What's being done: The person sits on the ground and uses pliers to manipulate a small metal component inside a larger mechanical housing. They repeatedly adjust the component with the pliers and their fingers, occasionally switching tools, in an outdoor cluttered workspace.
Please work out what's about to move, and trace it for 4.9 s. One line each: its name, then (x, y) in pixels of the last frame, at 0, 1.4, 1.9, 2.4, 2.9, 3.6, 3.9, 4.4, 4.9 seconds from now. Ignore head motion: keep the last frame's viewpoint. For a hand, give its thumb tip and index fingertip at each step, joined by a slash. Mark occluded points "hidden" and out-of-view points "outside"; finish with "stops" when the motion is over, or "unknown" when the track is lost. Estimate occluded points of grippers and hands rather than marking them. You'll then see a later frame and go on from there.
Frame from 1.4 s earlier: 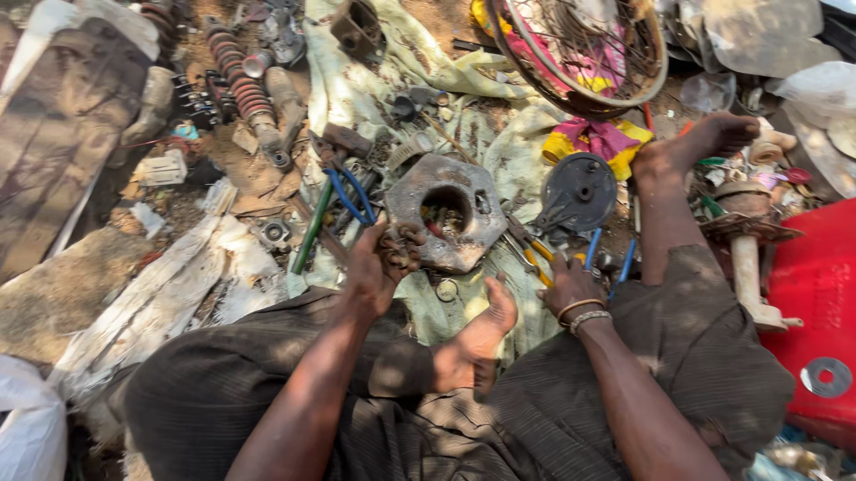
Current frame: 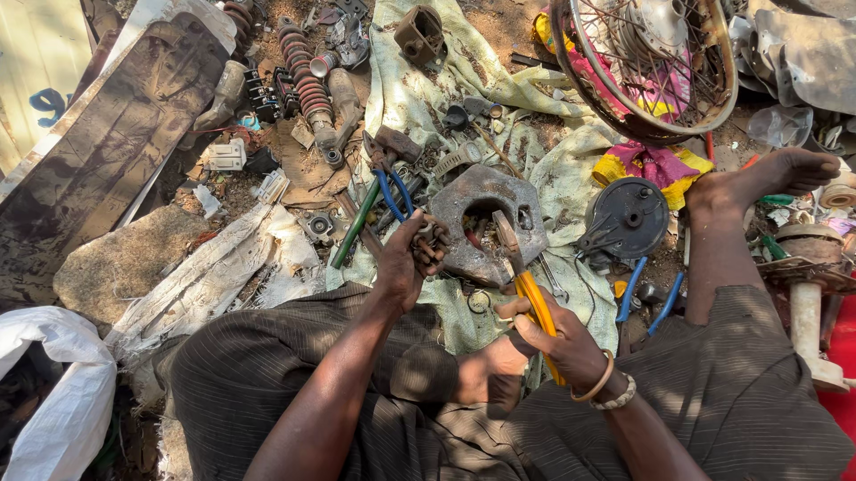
yellow-handled pliers: (526, 283) (505, 304) (507, 306) (504, 304) (504, 305) (497, 300) (502, 314) (508, 316) (499, 301)
small rusty metal component: (429, 246) (445, 234) (454, 235) (456, 238) (454, 240) (451, 253) (452, 251) stops
left hand: (415, 212)/(440, 227) (433, 214)/(445, 214) (452, 224)/(456, 220) (450, 233)/(455, 224) (451, 239)/(454, 226) (450, 222)/(443, 236) (444, 224)/(442, 233) (446, 232)/(454, 234) (451, 227)/(448, 240)
right hand: (521, 320)/(509, 315) (520, 337)/(502, 349) (532, 328)/(497, 334) (527, 327)/(496, 316) (535, 325)/(503, 296) (501, 332)/(511, 290) (522, 335)/(495, 329) (549, 326)/(489, 301) (501, 341)/(508, 298)

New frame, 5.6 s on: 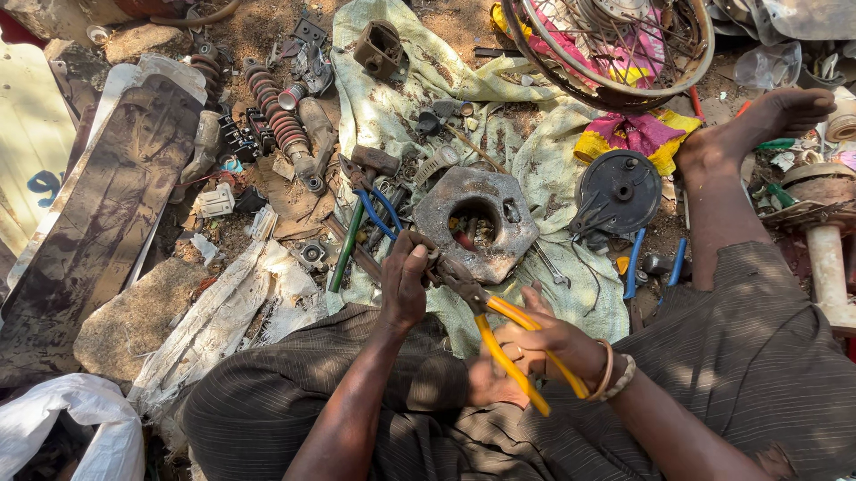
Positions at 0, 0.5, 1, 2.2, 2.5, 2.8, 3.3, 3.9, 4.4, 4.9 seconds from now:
yellow-handled pliers: (495, 317) (488, 323) (493, 317) (486, 346) stops
small rusty metal component: (432, 265) (425, 260) (433, 262) (493, 288) (492, 289) (488, 291) (488, 292) (489, 287) (481, 284) (481, 283)
left hand: (419, 248)/(430, 249) (409, 243)/(421, 248) (417, 251)/(430, 250) (484, 279)/(479, 277) (483, 277)/(478, 278) (485, 283)/(478, 275) (480, 281)/(474, 273) (476, 277)/(473, 271) (469, 269)/(471, 270) (467, 266)/(472, 272)
right hand: (504, 343)/(490, 300) (508, 336)/(486, 307) (521, 328)/(488, 305) (495, 292)/(492, 296) (492, 293)/(490, 291) (491, 287)/(490, 298) (493, 288)/(486, 294) (491, 291)/(491, 277) (490, 286)/(472, 273) (486, 279)/(482, 277)

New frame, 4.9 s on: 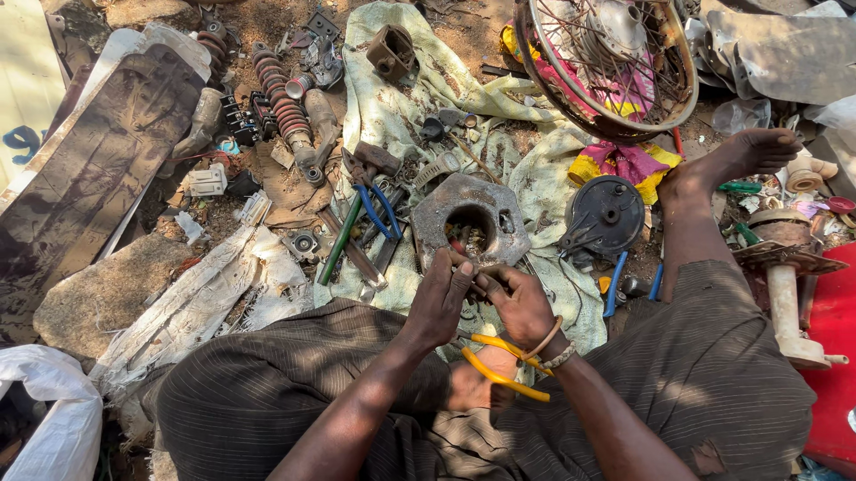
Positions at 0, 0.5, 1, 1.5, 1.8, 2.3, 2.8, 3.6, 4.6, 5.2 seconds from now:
right hand: (479, 281)/(475, 279) (484, 283)/(480, 269) (487, 282)/(481, 286) (485, 285)/(481, 280) (488, 284)/(479, 283) (493, 287)/(488, 275) (499, 280)/(488, 284) (501, 275)/(482, 287) (497, 275)/(482, 276) (495, 281)/(485, 280)

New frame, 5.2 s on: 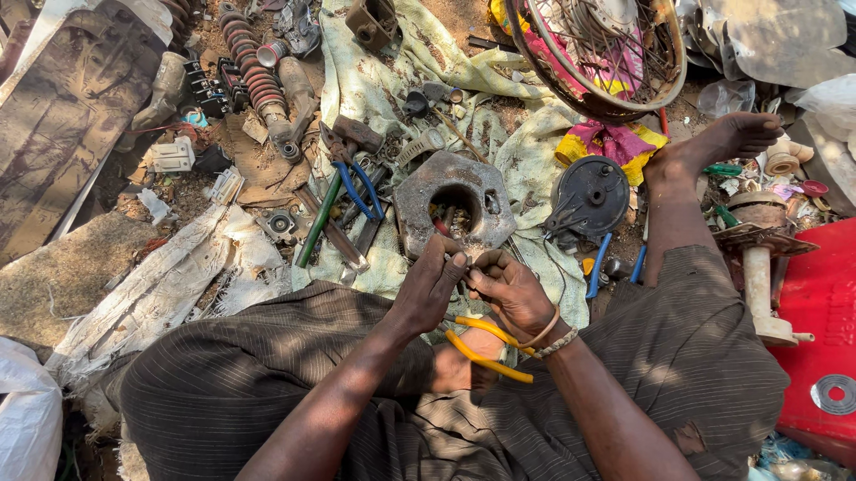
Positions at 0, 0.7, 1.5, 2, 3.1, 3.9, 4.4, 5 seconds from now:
small rusty metal component: (467, 274) (471, 269) (469, 273) (469, 271) (444, 245) (473, 276) (456, 261) (453, 240)
left hand: (460, 255)/(459, 256) (462, 254)/(459, 254) (464, 257)/(458, 254) (466, 255)/(463, 252) (455, 216)/(454, 204) (472, 245)/(489, 246) (455, 238)/(463, 263) (439, 221)/(464, 228)
right hand: (483, 265)/(473, 263) (491, 259)/(470, 268) (476, 270)/(472, 263) (480, 273)/(481, 259) (426, 258)/(429, 223) (493, 242)/(459, 244) (552, 233)/(530, 238) (481, 250)/(486, 224)

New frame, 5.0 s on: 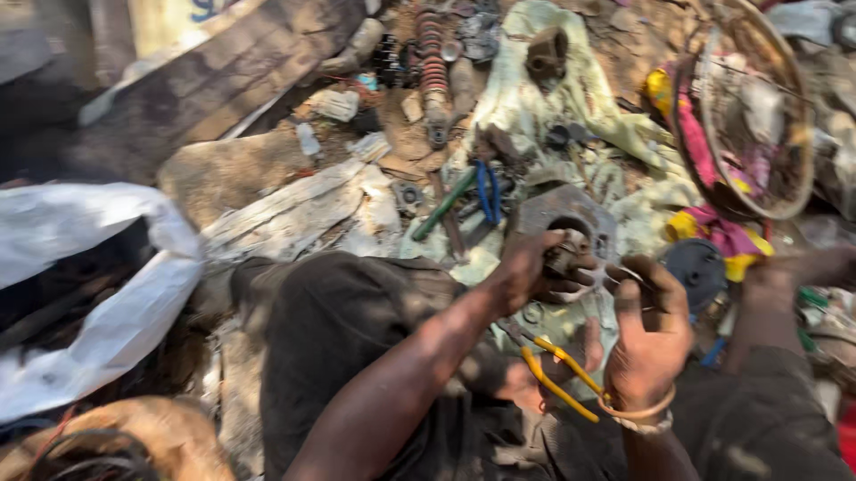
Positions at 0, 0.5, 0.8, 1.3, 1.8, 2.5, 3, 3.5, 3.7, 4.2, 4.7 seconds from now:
small rusty metal component: (568, 259) (615, 283) (617, 279) (628, 311) (625, 307) (604, 311) (660, 307) (677, 312) (673, 345) (637, 362) (632, 356)
thin copper wire: hidden hidden hidden hidden hidden hidden (639, 324) (654, 308) (644, 326) (634, 339) (627, 330)
left hand: (563, 237)/(585, 252) (614, 261)/(636, 280) (611, 298)/(612, 266) (610, 297)/(622, 282) (600, 297)/(619, 274) (618, 302)/(613, 292) (612, 324)/(585, 320) (589, 259)/(579, 272) (597, 269)/(592, 281) (619, 306)/(628, 264) (605, 369)/(642, 263)
right hand: (627, 280)/(637, 258) (630, 315)/(621, 288) (624, 319)/(630, 291) (617, 317)/(636, 292) (626, 321)/(640, 294) (612, 319)/(599, 302) (669, 317)/(673, 297) (697, 324)/(688, 302) (716, 329)/(683, 325) (652, 324)/(628, 324) (652, 319)/(634, 313)

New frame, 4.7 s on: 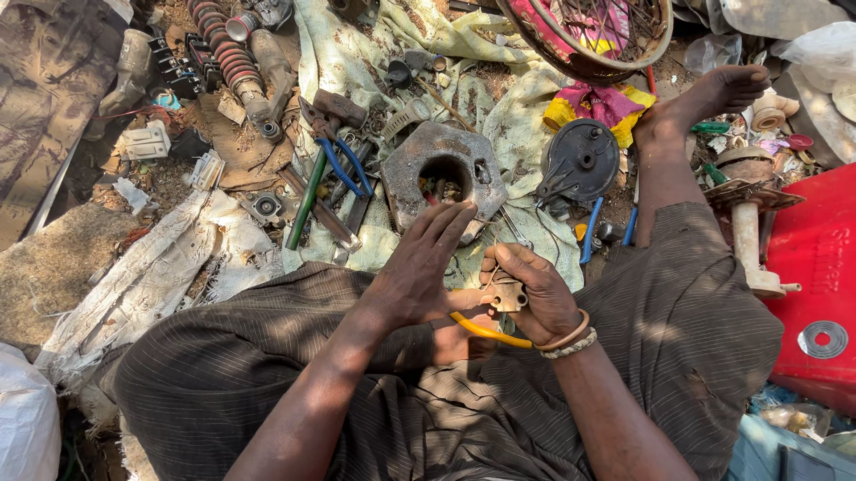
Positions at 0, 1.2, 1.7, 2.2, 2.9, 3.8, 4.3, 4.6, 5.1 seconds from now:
small rusty metal component: (506, 294) (500, 279) (512, 290) (509, 296) (493, 301) (600, 316) (587, 301) (537, 277) (472, 248)
thin copper wire: (492, 273) (476, 239) (486, 238) (480, 253) (462, 255) (540, 264) (533, 237) (479, 217) (417, 192)
left hand: (485, 319)/(469, 209) (460, 242)/(465, 259) (459, 240)/(471, 244) (461, 241)/(472, 247) (464, 268)/(459, 243) (550, 284)/(548, 233) (537, 247)/(544, 228) (466, 219)/(487, 211) (407, 205)/(421, 185)
right hand: (507, 252)/(492, 254) (500, 257)/(496, 251) (511, 253)/(505, 253) (504, 256)/(498, 254) (484, 273)/(477, 275) (603, 286)/(587, 282) (600, 266)/(586, 264) (544, 244)/(534, 240) (480, 214)/(470, 214)

